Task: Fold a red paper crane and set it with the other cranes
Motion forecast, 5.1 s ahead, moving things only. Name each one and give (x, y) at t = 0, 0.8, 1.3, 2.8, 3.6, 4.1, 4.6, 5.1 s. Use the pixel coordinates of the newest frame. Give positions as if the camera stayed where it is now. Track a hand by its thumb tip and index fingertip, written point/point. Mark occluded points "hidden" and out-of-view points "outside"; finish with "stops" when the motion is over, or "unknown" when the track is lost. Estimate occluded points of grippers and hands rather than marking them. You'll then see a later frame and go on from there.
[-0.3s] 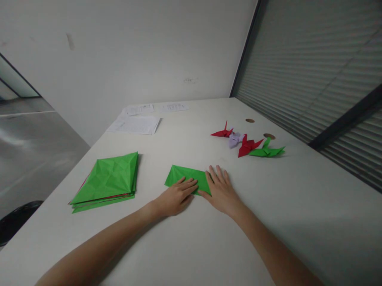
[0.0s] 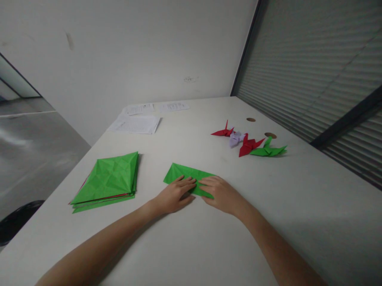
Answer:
partly folded green origami sheet: (190, 179) (191, 184) (188, 182) (189, 187) (190, 182) stops
left hand: (193, 198)/(200, 185) (190, 192)/(196, 187) (189, 193)/(197, 187) (190, 212)/(194, 208) (189, 210)/(196, 205) (190, 208)/(194, 206) stops
right hand: (203, 196)/(198, 191) (210, 198)/(204, 202) (202, 183)/(198, 185) (201, 182)/(201, 184) (201, 178)/(203, 182) (201, 176)/(205, 179) stops

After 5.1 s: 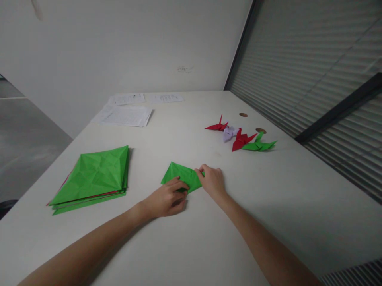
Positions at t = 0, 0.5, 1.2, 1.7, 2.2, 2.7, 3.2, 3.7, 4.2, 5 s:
left hand: (185, 202)/(186, 203) (185, 201)/(187, 202) (184, 202)/(193, 197) (185, 203)/(193, 195) (185, 202)/(194, 192) (177, 189)/(190, 182) (185, 200)/(196, 192) (191, 206)/(199, 189) (191, 206)/(198, 191) (189, 206)/(194, 192)

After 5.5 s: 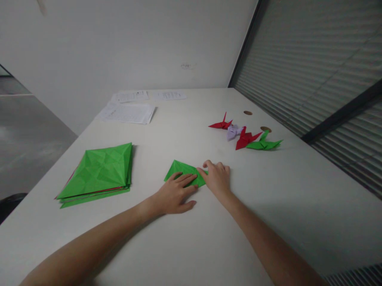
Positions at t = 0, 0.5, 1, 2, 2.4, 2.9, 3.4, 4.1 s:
partly folded green origami sheet: (186, 173) (186, 173) (190, 175) (191, 175) (192, 174) (194, 174) stops
left hand: (195, 204)/(199, 189) (195, 204)/(199, 189) (197, 185)/(198, 185) (200, 190)/(199, 185) stops
right hand: (199, 168)/(204, 168) (199, 168)/(205, 167) (201, 169)/(207, 167) (204, 169)/(207, 167) (208, 169)/(211, 167) (213, 170)/(215, 169) (215, 168)/(219, 172) (204, 178)/(204, 184)

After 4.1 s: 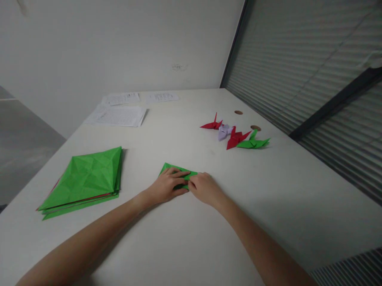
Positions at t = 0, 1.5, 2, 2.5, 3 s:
right hand: (190, 181)/(191, 187) (187, 186)/(193, 171) (213, 175)/(215, 163) (213, 174)/(218, 162) (205, 177)/(208, 164)

